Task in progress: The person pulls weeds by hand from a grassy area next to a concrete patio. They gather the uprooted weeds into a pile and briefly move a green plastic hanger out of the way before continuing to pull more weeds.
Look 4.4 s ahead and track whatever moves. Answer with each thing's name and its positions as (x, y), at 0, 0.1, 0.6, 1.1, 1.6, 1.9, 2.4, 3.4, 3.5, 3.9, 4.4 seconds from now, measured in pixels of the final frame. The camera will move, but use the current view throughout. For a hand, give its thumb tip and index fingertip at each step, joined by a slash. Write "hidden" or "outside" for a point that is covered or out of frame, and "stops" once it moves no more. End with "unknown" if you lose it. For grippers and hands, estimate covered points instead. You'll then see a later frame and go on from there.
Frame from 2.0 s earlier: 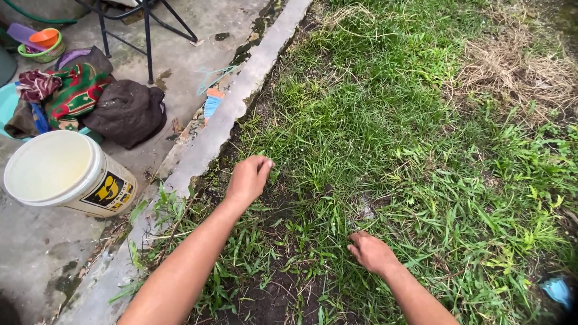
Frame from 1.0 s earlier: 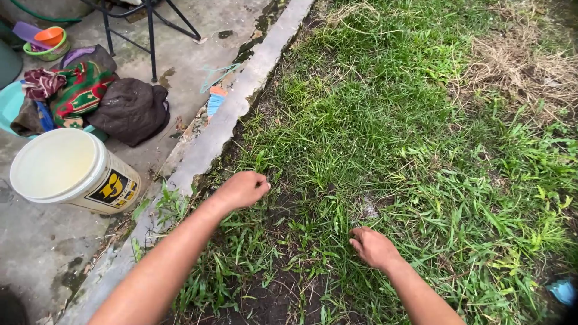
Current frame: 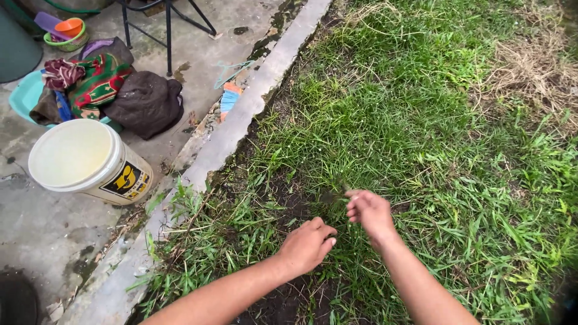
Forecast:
grass weed with soil on its root: (334, 196) (350, 183) (376, 211) (352, 221) (303, 219) (239, 223) hidden hidden hidden hidden hidden
left hand: (334, 244)/(335, 235) (328, 241)/(328, 232) (308, 238)/(309, 234) (316, 235)/(321, 216) (289, 222)/(288, 226) (223, 230)/(222, 237) (232, 191)/(228, 178) (307, 241)/(321, 210) (301, 236)/(304, 233) (231, 231)/(232, 234) (218, 214)/(218, 217)
right hand: (354, 201)/(345, 196) (369, 191)/(361, 183) (379, 221)/(383, 206) (355, 220)/(348, 222) (321, 221)/(315, 222) (333, 217)/(330, 212) (338, 241)/(342, 215) (309, 233)/(311, 239) (307, 231)/(300, 228) (364, 241)/(362, 232) (349, 250)/(355, 250)

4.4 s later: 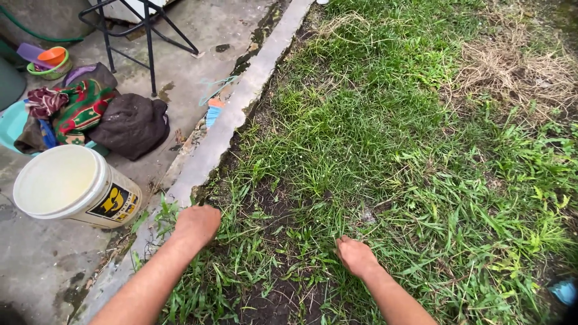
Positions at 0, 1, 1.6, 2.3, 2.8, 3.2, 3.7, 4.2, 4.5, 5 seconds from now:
left hand: (203, 227)/(203, 230) (256, 238)/(252, 234) (258, 242)/(253, 248) (260, 248)/(254, 251) (259, 242)/(258, 249) (268, 247)/(261, 250) (263, 254)/(255, 258) (270, 250)/(263, 255) (277, 248)/(270, 252) (282, 251)/(275, 248)
right hand: (336, 252)/(343, 252) (343, 229)/(346, 236) (317, 238)/(320, 222) (333, 239)/(335, 245) (347, 220)/(349, 235) (343, 224)/(352, 233) (331, 233)/(344, 220) (342, 222)/(342, 239) (341, 221)/(341, 231) (380, 192)/(375, 208)

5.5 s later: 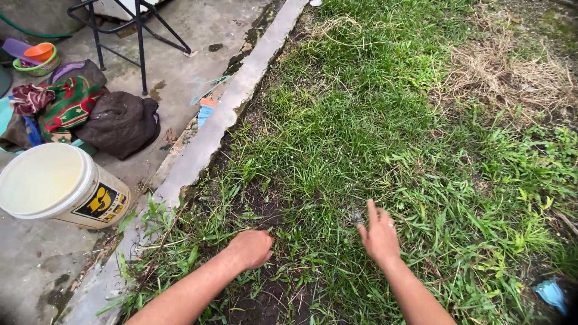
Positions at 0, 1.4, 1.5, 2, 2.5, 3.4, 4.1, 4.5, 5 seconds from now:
left hand: (271, 253)/(264, 255) (262, 264)/(254, 270) (256, 260)/(253, 270) (265, 259)/(261, 262) (266, 261)/(260, 262) (264, 258)/(259, 262) (272, 260)/(264, 263) stops
right hand: (358, 225)/(369, 200) (319, 230)/(323, 240) (318, 225)/(324, 244) (368, 206)/(377, 228) (378, 207)/(410, 193) (332, 248)/(339, 266) (358, 222)/(365, 245) (387, 198)/(390, 223) (350, 239)/(361, 227)

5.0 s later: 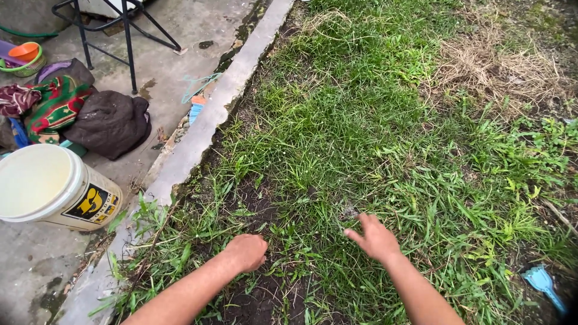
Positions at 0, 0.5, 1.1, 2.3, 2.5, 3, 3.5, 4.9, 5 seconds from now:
left hand: (264, 257)/(258, 258) (262, 256)/(256, 260) (256, 255)/(254, 259) (256, 255)/(253, 263) (254, 255)/(252, 264) (259, 259)/(255, 265) (261, 259)/(255, 265) (288, 267)/(293, 251) (296, 268)/(296, 255)
right hand: (344, 232)/(354, 220) (341, 245)/(350, 264) (352, 204)/(364, 188) (317, 247)/(311, 259) (324, 247)/(319, 244) (362, 202)/(355, 203) (303, 261)/(303, 251) (299, 259)/(298, 256) (299, 260)/(298, 259)

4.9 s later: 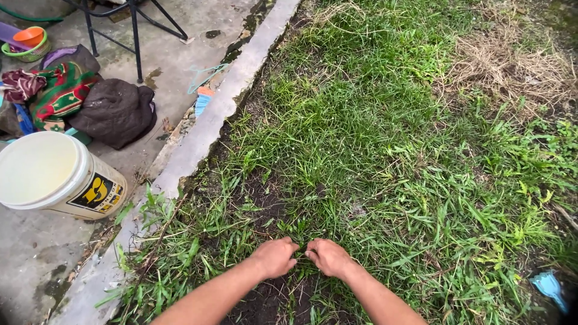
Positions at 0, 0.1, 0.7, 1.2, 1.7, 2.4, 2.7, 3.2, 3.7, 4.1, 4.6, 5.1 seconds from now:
small green weed tuft: (296, 235) (296, 235) (300, 232) (293, 234) (286, 240) (269, 209) (264, 216) (244, 188) hidden hidden hidden hidden
left hand: (295, 264)/(301, 248) (304, 266)/(304, 252) (287, 259)/(296, 262) (286, 246)/(283, 257) (283, 247)/(282, 255) (263, 202)/(266, 214) (260, 209)/(262, 220) (241, 182)/(245, 193) (280, 218)/(288, 206) (280, 241)/(299, 221) (277, 241)/(289, 238) (278, 241)/(286, 242)
right hand: (307, 257)/(305, 253) (306, 257)/(305, 256) (310, 256)/(304, 249) (301, 256)/(304, 264) (351, 216)/(363, 198) (314, 246)/(314, 237) (308, 247)/(308, 237) (313, 243)/(313, 236) (322, 244)/(323, 236) (332, 248)/(330, 239) (352, 252)/(354, 236) (368, 257)/(366, 264)

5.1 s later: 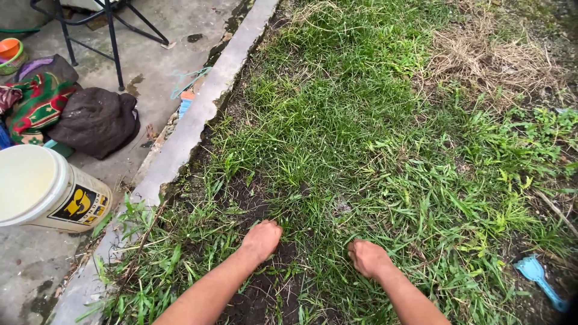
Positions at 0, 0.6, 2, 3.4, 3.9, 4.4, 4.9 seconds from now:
leafy grass weed clump: hidden hidden (363, 223) (269, 208) (227, 220) (201, 225) hidden
left hand: (264, 242)/(272, 244) (275, 239)/(281, 248) (289, 255)/(281, 265) (251, 218)/(253, 223) (213, 226)/(221, 230) (181, 209)/(185, 220) (189, 229)/(189, 210)
right hand: (354, 253)/(353, 260) (375, 226)/(378, 236) (353, 245)/(358, 231) (276, 221)/(272, 225) (233, 233)/(230, 243) (228, 256)/(223, 263) (322, 249)/(321, 232)

